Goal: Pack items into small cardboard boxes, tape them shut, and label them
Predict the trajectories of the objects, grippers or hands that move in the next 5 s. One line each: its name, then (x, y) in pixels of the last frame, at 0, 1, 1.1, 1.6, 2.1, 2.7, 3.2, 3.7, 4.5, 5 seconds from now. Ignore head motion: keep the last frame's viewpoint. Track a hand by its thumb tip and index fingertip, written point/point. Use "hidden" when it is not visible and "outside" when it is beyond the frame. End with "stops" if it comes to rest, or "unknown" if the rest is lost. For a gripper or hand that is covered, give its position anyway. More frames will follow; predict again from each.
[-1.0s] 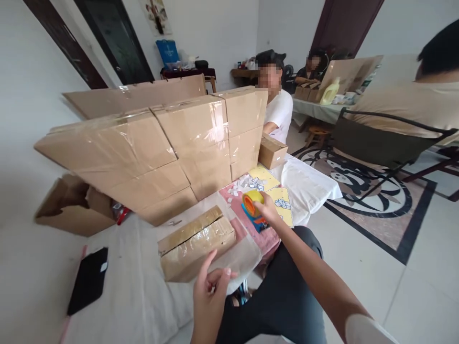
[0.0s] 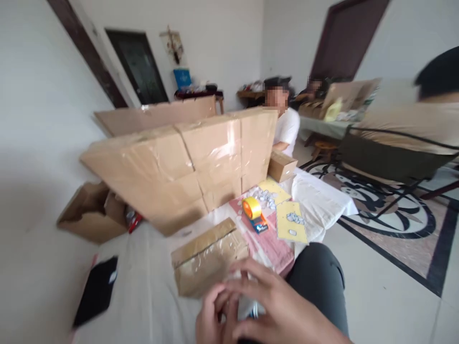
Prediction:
right hand: (231, 325)/(222, 284) (198, 244)/(187, 243) (198, 245)/(185, 242) (295, 221)/(301, 217) (302, 226)/(306, 222) (302, 226)/(299, 218) (298, 225)/(293, 219) (300, 223)/(295, 218) (300, 230)/(295, 232) (294, 232)/(292, 237)

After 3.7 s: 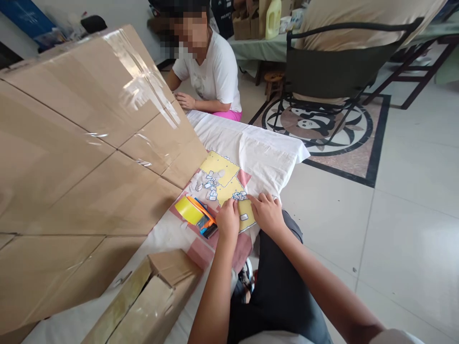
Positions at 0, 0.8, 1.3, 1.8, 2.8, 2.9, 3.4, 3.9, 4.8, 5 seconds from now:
small blue-edged white label: hidden hidden hidden hidden hidden outside outside outside (173, 313) (173, 316)
left hand: (235, 201)/(236, 200) (243, 217)/(246, 223) (238, 226)/(236, 235) (199, 271)/(211, 257) unknown
right hand: (253, 202)/(247, 195) (251, 213)/(247, 217) (242, 225)/(244, 227) (245, 214)/(240, 214) unknown

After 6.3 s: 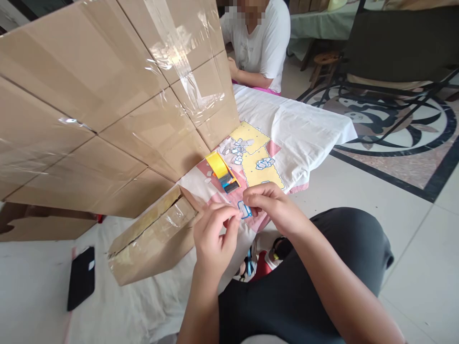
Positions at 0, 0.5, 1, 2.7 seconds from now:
small cardboard box: (156, 237) (156, 237) (156, 237) (172, 227)
small blue-edged white label: (244, 209) (246, 194) (260, 173) (204, 190)
left hand: (236, 216)/(240, 214) (244, 210)/(248, 207) (262, 171)/(253, 170) (168, 226)/(167, 207)
right hand: (243, 199)/(259, 214) (246, 189)/(259, 202) (291, 158)/(296, 172) (211, 190)/(204, 190)

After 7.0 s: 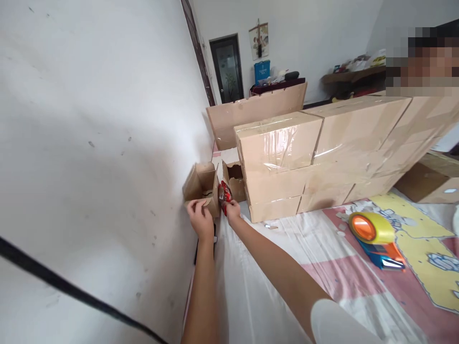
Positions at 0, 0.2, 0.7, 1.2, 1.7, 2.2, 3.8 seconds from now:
tape dispenser with yellow tape roll: (375, 238) (375, 238) (375, 238) (375, 238) (375, 238) (375, 238) (422, 264)
small cardboard box: (202, 188) (205, 213) (291, 300) (333, 315) (314, 277) (328, 275) (321, 259)
red snack packet: (224, 196) (240, 218) (337, 235) (298, 290) (298, 290) hidden hidden
left hand: (204, 206)/(207, 202) (201, 237)/(203, 232) (237, 333)/outside (265, 324)/(262, 301) (281, 331)/(271, 293) (310, 324)/(310, 292) (447, 283)/(418, 230)
right hand: (225, 198)/(225, 199) (247, 224)/(250, 229) (399, 259)/(395, 213) (375, 267)/(359, 258) (340, 266)/(333, 238) (361, 275)/(347, 267) outside/(422, 238)

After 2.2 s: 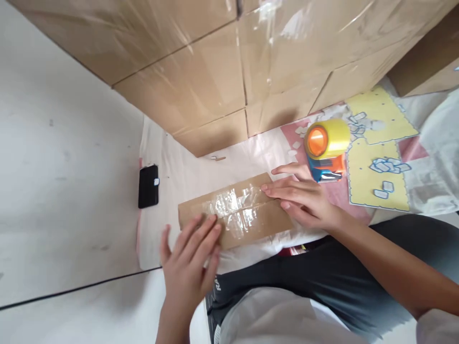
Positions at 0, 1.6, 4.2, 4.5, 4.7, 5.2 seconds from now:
tape dispenser with yellow tape roll: (326, 148) (342, 180) (406, 163) (335, 161) (336, 160) (336, 156)
small cardboard box: (235, 212) (233, 194) stops
left hand: (220, 247)/(218, 227) (375, 202)/(384, 135) unknown
right hand: (280, 203)/(263, 198) (447, 177)/(382, 147) outside (371, 137)/(360, 140) (338, 143)/(339, 145) (331, 238)/(332, 210)

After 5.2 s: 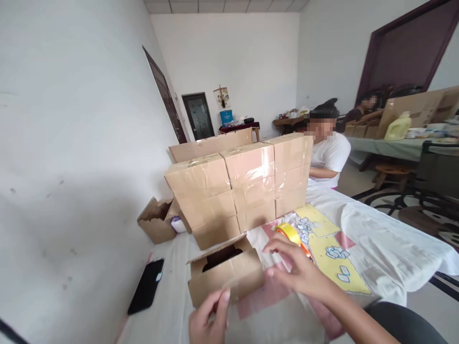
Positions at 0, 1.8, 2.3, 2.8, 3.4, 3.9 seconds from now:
small cardboard box: (224, 272) (236, 263) (250, 270) (259, 276) (259, 269) (257, 266)
right hand: (268, 266)/(267, 254) (239, 257)/(239, 232) (270, 328)/(258, 255) (288, 316)/(282, 254) (338, 252)/(335, 247) (338, 246)/(331, 242)

